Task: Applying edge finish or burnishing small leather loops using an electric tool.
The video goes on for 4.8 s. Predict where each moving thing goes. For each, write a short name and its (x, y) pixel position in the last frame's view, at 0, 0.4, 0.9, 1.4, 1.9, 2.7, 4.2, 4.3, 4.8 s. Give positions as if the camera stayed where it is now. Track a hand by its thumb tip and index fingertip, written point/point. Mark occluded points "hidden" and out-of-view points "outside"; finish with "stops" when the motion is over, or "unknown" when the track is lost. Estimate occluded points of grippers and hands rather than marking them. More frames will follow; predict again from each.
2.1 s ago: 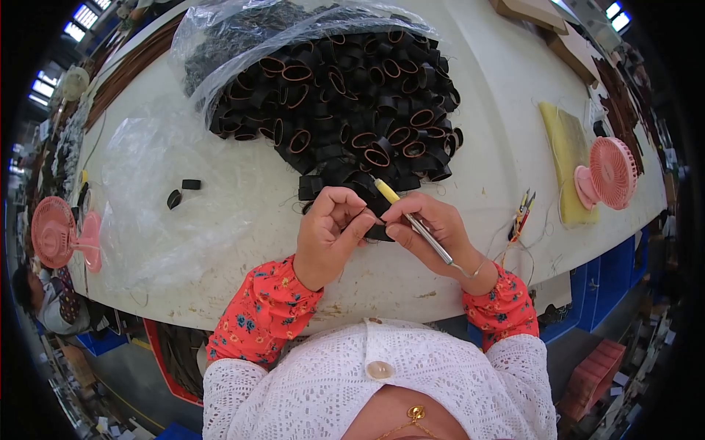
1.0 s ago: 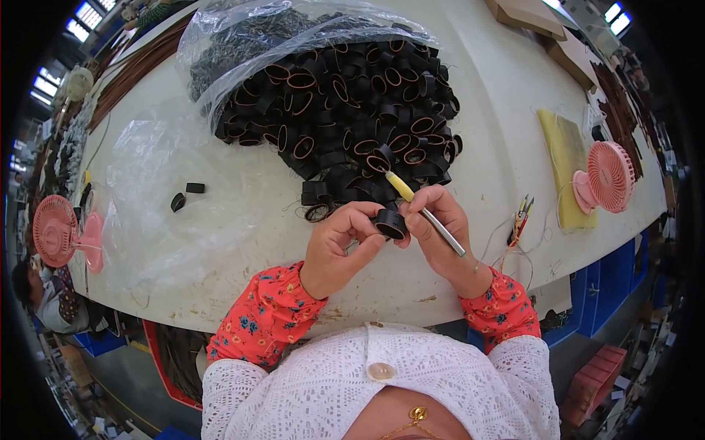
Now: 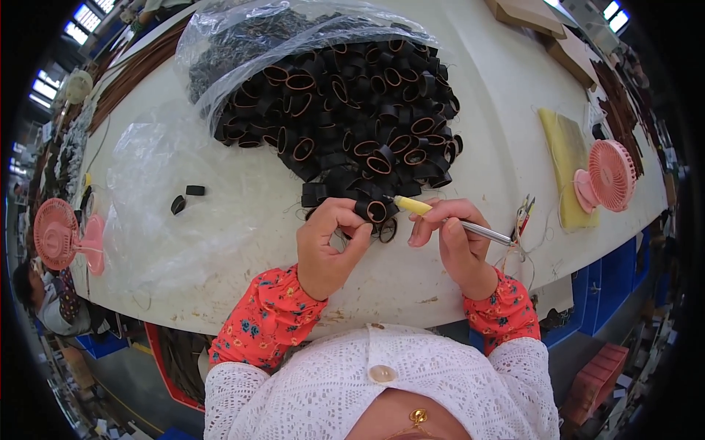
electric heat pen with yellow tip and metal handle: (452, 220) (426, 213) (424, 220) (438, 204) (450, 217) (452, 218) (463, 209) (462, 211) (416, 218)
small black leather loop: (371, 211) (391, 219) (393, 225) (372, 211) (369, 208) (372, 209) (183, 199) stops
small black leather loop: hidden hidden hidden hidden hidden hidden (399, 232) (403, 255) (378, 226)
left hand: (366, 231)/(362, 227) (379, 246)/(386, 236) (382, 245)/(381, 237) (369, 231)/(363, 227) (364, 226)/(358, 224) (364, 226)/(359, 221) (383, 243)/(386, 234) (391, 262)/(387, 254) (380, 243)/(381, 237)
right hand: (443, 222)/(423, 212) (402, 226)/(407, 208) (411, 228)/(410, 216) (429, 208)/(422, 190) (444, 219)/(426, 213) (446, 220)/(425, 212) (456, 205)/(439, 198) (455, 213)/(442, 200) (392, 236)/(397, 213)

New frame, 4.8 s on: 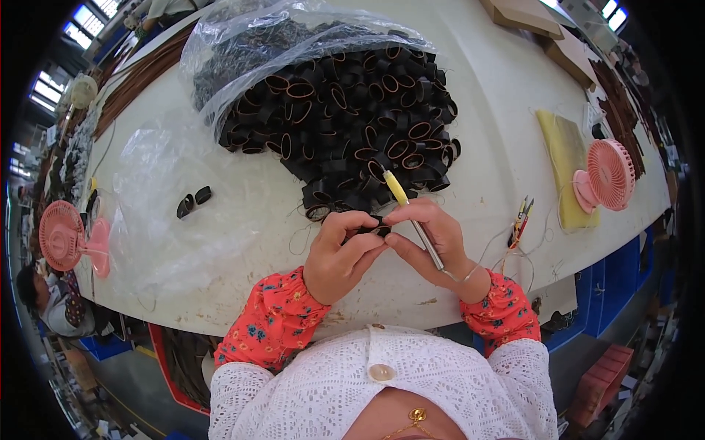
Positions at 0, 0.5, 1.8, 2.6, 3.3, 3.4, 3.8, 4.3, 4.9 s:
electric heat pen with yellow tip and metal handle: (414, 221) (428, 216) (421, 226) (453, 208) (448, 209) (448, 209) (447, 209) (426, 218) (424, 226)
small black leather loop: (377, 229) (389, 218) (385, 227) (384, 231) (382, 232) (382, 232) (381, 232) (390, 225) (388, 228)
left hand: (379, 246)/(380, 240) (373, 222)/(376, 197) (378, 225)/(380, 217) (378, 226)/(376, 221) (377, 228)/(376, 223) (378, 228)/(376, 222) (376, 227)/(374, 222) (369, 212)/(371, 202) (376, 221)/(378, 216)
right hand: (391, 238)/(395, 216) (404, 224)/(408, 205) (403, 233)/(400, 221) (452, 205)/(422, 215) (438, 209)/(412, 219) (438, 208)/(412, 220) (440, 208)/(413, 219) (399, 229)/(400, 206) (399, 236)/(402, 217)

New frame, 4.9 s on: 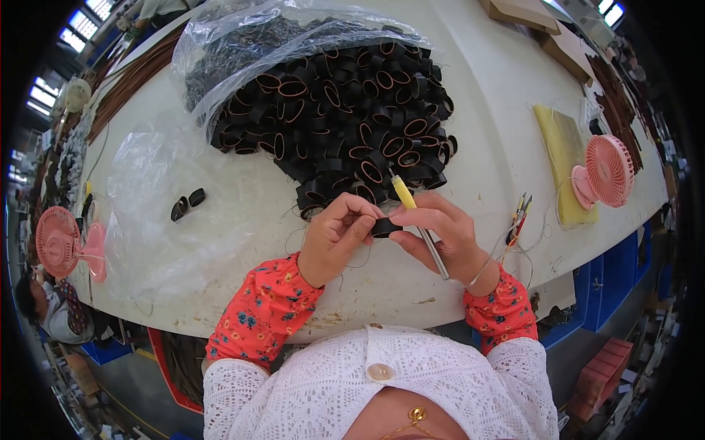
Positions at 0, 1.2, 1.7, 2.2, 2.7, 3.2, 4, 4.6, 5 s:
electric heat pen with yellow tip and metal handle: (421, 225) (451, 211) (440, 214) (439, 214) (413, 213) (431, 202) (425, 210) (445, 210) (440, 214)
small black leather loop: (384, 228) (377, 227) (376, 229) (376, 229) (380, 227) (398, 205) (390, 218) (370, 204) (372, 206)
left hand: (372, 220)/(373, 215) (363, 219)/(361, 214) (366, 223)/(363, 217) (366, 223)/(364, 217) (364, 219)/(362, 211) (362, 214)/(360, 200) (380, 236)/(375, 232) (367, 221)/(362, 219) (369, 224)/(363, 220)
right hand: (396, 235)/(398, 216) (445, 214)/(419, 207) (434, 214)/(407, 216) (432, 214)/(407, 216) (397, 221)/(393, 206) (411, 209)/(412, 200) (411, 220)/(411, 206) (441, 212)/(420, 204) (435, 217)/(415, 206)

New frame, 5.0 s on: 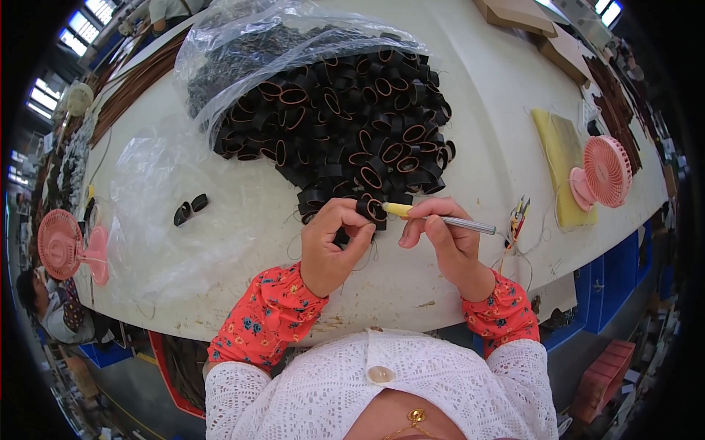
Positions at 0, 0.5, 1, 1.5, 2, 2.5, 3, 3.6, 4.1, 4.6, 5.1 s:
electric heat pen with yellow tip and metal handle: (438, 218) (431, 225) (414, 213) (417, 214) (425, 210) (425, 211) (428, 223) (407, 203) (412, 194) (408, 219) (412, 228)
small black leather loop: (371, 210) (371, 209) (382, 224) (286, 212) (201, 201) stops
small black leather loop: hidden hidden hidden hidden hidden hidden (375, 279) (392, 270) (397, 271) (371, 232) (380, 232)
left hand: (369, 229)/(363, 225) (366, 229)/(363, 224) (372, 238)/(371, 231) (334, 231)/(327, 227) (251, 208)/(249, 202) (367, 237)/(373, 220) (383, 287)/(380, 256) (395, 280)/(399, 259) (395, 280)/(397, 259) (372, 246)/(360, 217) (357, 237)/(361, 226)
right hand: (434, 221)/(414, 210) (421, 228)/(404, 218) (398, 224)/(394, 208) (397, 224)/(395, 216) (409, 215)/(401, 210) (411, 214)/(406, 210) (413, 235)/(409, 227) (409, 206)/(384, 195) (408, 196)/(386, 187) (388, 240)/(385, 216) (395, 239)/(389, 225)

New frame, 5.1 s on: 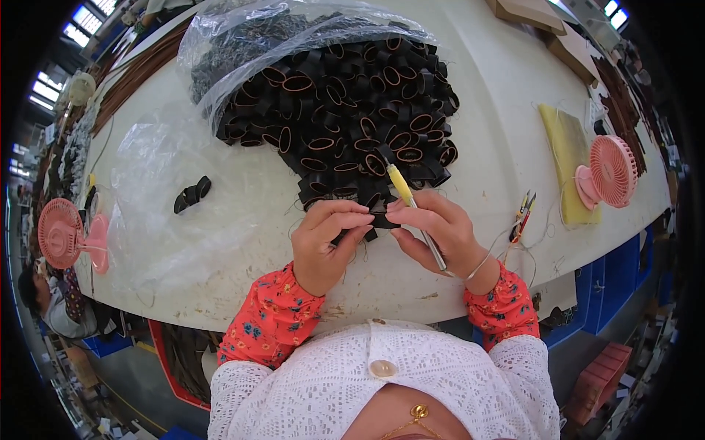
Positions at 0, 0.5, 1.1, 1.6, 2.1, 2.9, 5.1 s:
electric heat pen with yellow tip and metal handle: (418, 218) (411, 224) (454, 200) (442, 208) (430, 213) (413, 220) (434, 215)
small black leather loop: (384, 221) (378, 237) (374, 240) (374, 242) (377, 239) (380, 234) (375, 236)
right hand: (400, 228)/(394, 213) (395, 237)/(389, 224) (455, 200)/(424, 196) (434, 209)/(410, 222) unknown

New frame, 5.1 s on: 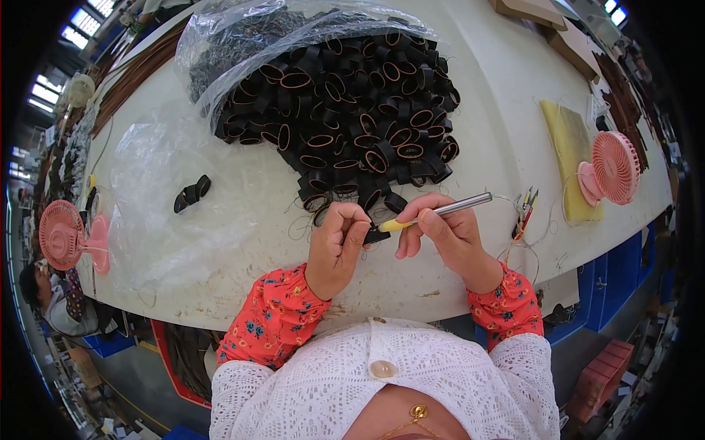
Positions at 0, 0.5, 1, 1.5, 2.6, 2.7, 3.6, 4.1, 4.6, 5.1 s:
electric heat pen with yellow tip and metal handle: (435, 212) (441, 211) (421, 212) (419, 217) (449, 212) (444, 213) (420, 216) (423, 214) (421, 213) (427, 200)
small black leather loop: (376, 233) (376, 232) (383, 216) (383, 220) (361, 202) (362, 203) (383, 227) (390, 210) (386, 219) (371, 210)
left hand: (364, 224)/(362, 219) (363, 221)/(361, 217) (361, 219)/(353, 205) (382, 240)/(373, 235) (359, 220)/(352, 216) (361, 221)/(354, 217) (369, 235)/(371, 239) (365, 228)/(361, 208) (379, 238)/(372, 232) (370, 230)/(362, 224)
right hand: (427, 215)/(403, 220) (428, 213)/(405, 216) (396, 225)/(396, 208) (397, 227)/(401, 210) (445, 211)/(422, 205) (438, 215)/(415, 209) (408, 221)/(402, 212) (404, 218)/(407, 208) (406, 223)/(406, 211) (415, 206)/(405, 187)

